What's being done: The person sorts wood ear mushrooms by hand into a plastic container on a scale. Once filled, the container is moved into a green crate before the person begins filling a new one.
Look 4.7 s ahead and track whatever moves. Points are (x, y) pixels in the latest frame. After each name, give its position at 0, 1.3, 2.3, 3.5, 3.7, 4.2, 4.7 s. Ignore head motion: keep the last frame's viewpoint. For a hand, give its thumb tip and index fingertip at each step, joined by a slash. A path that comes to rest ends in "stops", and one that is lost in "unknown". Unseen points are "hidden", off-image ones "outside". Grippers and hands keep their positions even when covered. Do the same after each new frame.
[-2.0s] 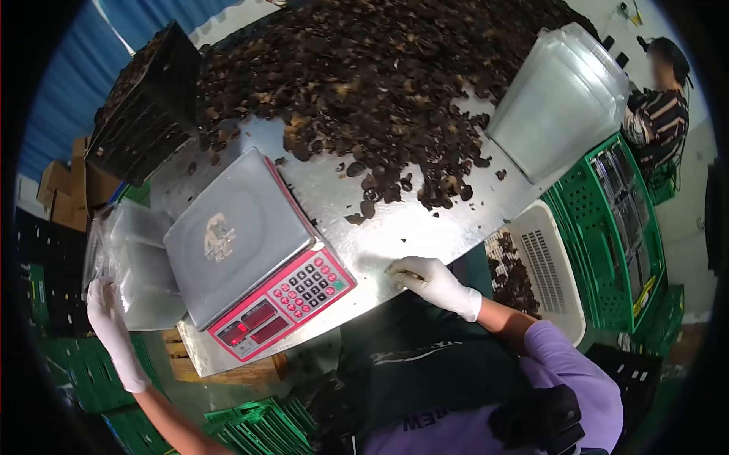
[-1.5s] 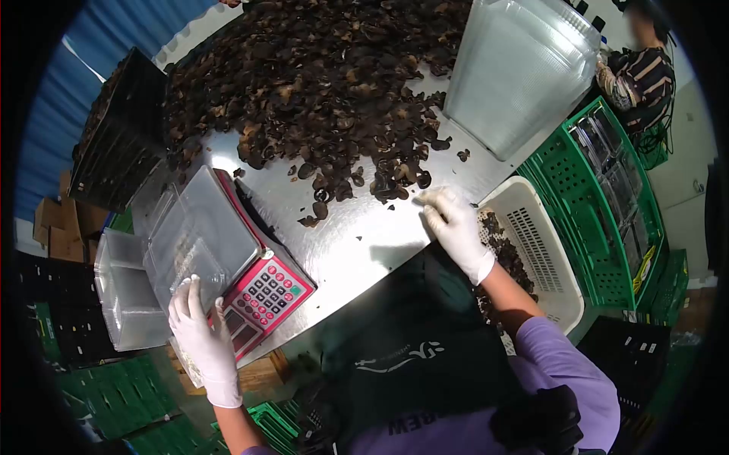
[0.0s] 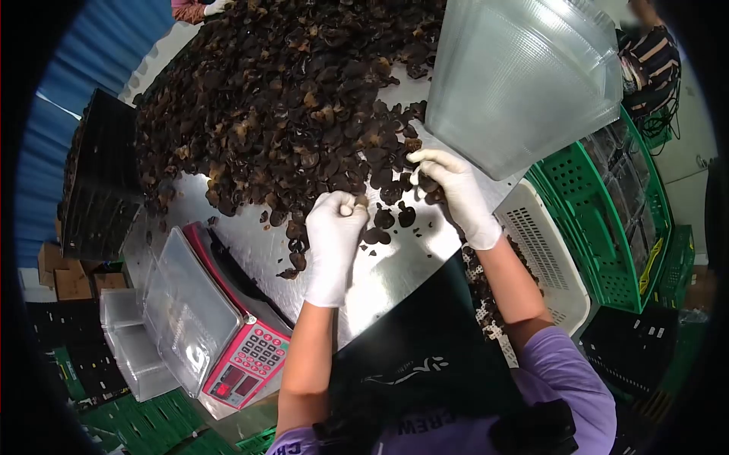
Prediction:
left hand: (355, 204)/(351, 205) (199, 294)/(192, 284) (299, 277)/(283, 257) (301, 220)/(290, 221) (408, 271)/(402, 255) (295, 212)/(296, 221) (278, 213)/(284, 222)
right hand: (425, 166)/(411, 164) (317, 218)/(306, 197) (330, 253)/(333, 242) (422, 187)/(399, 157) (442, 171)/(433, 168) (351, 201)/(348, 196) (326, 177)/(337, 170)

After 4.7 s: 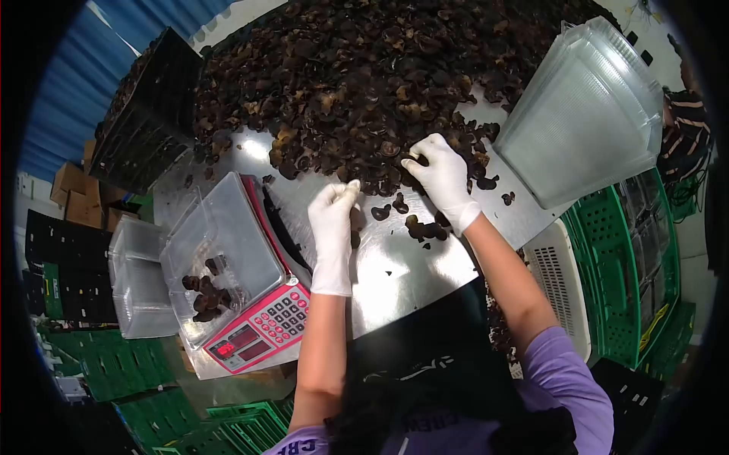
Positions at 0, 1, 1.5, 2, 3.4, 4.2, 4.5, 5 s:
handful of dark wood ear mushrooms: hidden hidden hidden hidden hidden hidden (371, 218) (398, 211)
left hand: (354, 184)/(356, 195) (447, 247)/(456, 235) (360, 172)/(355, 175) (178, 277)/(173, 271) (185, 317)/(167, 304) (389, 222)/(379, 207) (377, 215)/(371, 212) (402, 209)/(396, 209)
right hand: (406, 164)/(416, 161) (485, 156)/(485, 149) (397, 141)/(402, 111) (371, 116)/(384, 97) (204, 215)/(200, 205) (446, 250)/(446, 229) (413, 230)/(418, 218) (455, 197)/(461, 178)

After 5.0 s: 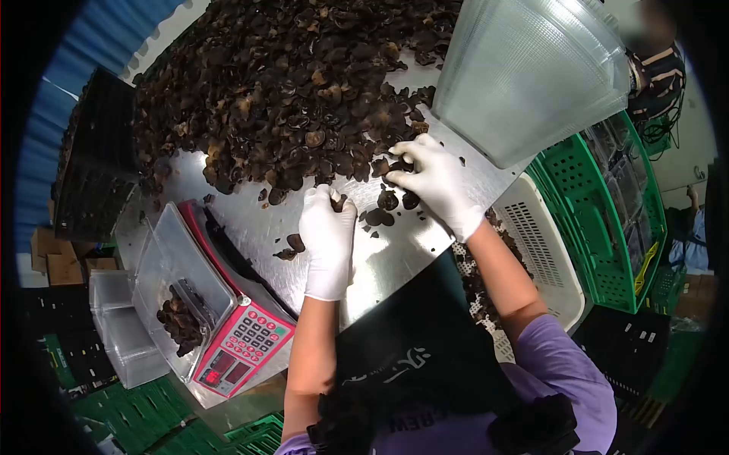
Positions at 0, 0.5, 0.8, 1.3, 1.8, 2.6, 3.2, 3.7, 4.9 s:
handful of dark wood ear mushrooms: (337, 204) (326, 189) (318, 178) (322, 186) (310, 191) (289, 201) (166, 343) hidden hidden
handful of dark wood ear mushrooms: (401, 166) (447, 164) (442, 148) (432, 122) (422, 134) (402, 156) (158, 332) hidden hidden
left hand: (341, 200)/(334, 202) (367, 157)/(355, 151) (335, 164)/(333, 170) (318, 155)/(318, 157) (325, 149)/(320, 147) (304, 183)/(309, 186) (148, 338)/(153, 332) (169, 370)/(163, 360) (463, 266)/(460, 250)
right hand: (394, 177)/(397, 155) (454, 147)/(440, 141) (397, 127)/(398, 107) (421, 127)/(418, 115) (402, 126)/(405, 108) (397, 151)/(388, 141) (168, 344)/(143, 321) (362, 129)/(360, 105) (371, 150)/(373, 139)

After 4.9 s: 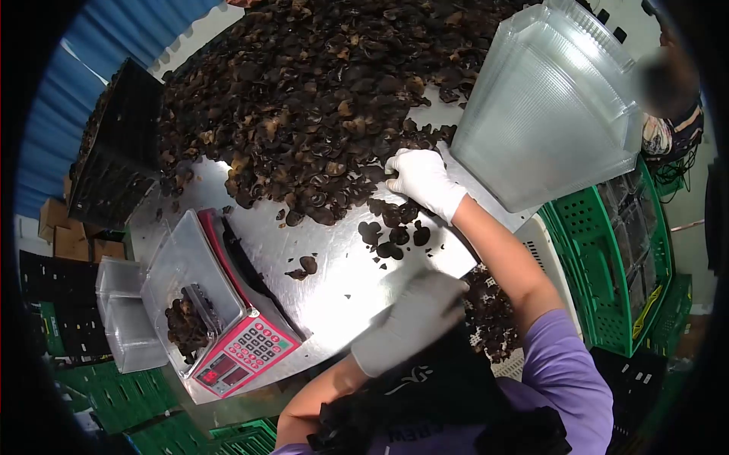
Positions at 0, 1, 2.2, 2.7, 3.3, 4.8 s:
handful of dark wood ear mushrooms: hidden (316, 223) (289, 235) (309, 224) (147, 339) hidden
handful of dark wood ear mushrooms: hidden (389, 148) (372, 179) (432, 214) (261, 281) hidden
left hand: (462, 305)/(461, 290) (303, 207)/(317, 200) (278, 220)/(285, 216) (312, 218)/(311, 210) (147, 342)/(145, 339) (313, 287)/(297, 259)
right hand: (389, 185)/(392, 174) (381, 155)/(382, 141) (367, 186)/(369, 179) (421, 195)/(416, 193) (243, 262)/(241, 261) (438, 249)/(445, 221)

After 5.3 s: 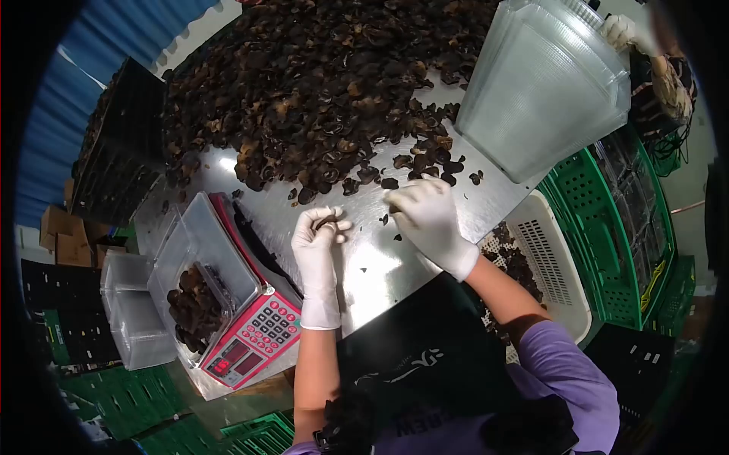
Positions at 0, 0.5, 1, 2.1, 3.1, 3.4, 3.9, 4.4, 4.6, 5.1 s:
handful of dark wood ear mushrooms: hidden (452, 173) (474, 172) (478, 173) (484, 177) (465, 169) (183, 285) (171, 295) stops
left hand: (329, 225)/(330, 211) (364, 180)/(362, 177) (365, 176)/(371, 166) (405, 166)/(399, 158) (415, 180)/(414, 176) (373, 184)/(371, 184) (174, 336)/(167, 336) (173, 345)/(152, 325) (160, 357)/(142, 338) (148, 307)/(144, 296)
right hand: (401, 217)/(388, 198) (438, 180)/(440, 164) (484, 163)/(467, 149) (485, 158)/(472, 134) (485, 165)/(479, 162) (463, 161)/(454, 153) (177, 301)/(173, 295) (158, 301)/(141, 288) (173, 261)/(160, 251) (220, 267)/(207, 243)

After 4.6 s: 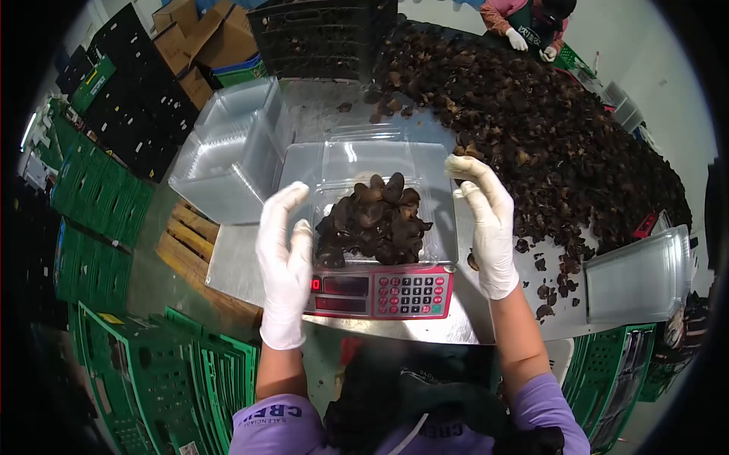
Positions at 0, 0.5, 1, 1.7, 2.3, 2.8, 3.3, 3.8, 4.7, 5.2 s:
clear plastic clamshell container: (371, 202) (371, 205) (371, 218) (385, 218) (122, 410) (151, 393) hidden hidden (153, 341) (153, 341)
left hand: (299, 230)/(303, 193) (301, 169)/(297, 154) (305, 164)/(326, 168) (314, 290)/(311, 253) (121, 438)/(121, 435) (139, 423)/(144, 422) (151, 381)/(158, 383) (160, 245)/(165, 238) (191, 247)/(194, 244) (195, 255)/(197, 253)
right hand: (466, 187)/(453, 165) (467, 225)/(467, 198) (463, 247)/(434, 236) (439, 275)/(438, 247) (324, 349)/(311, 343) (323, 327)/(318, 322) (378, 315)/(369, 308) (416, 326)/(406, 323) (338, 310)/(340, 314) (339, 299)/(342, 303)

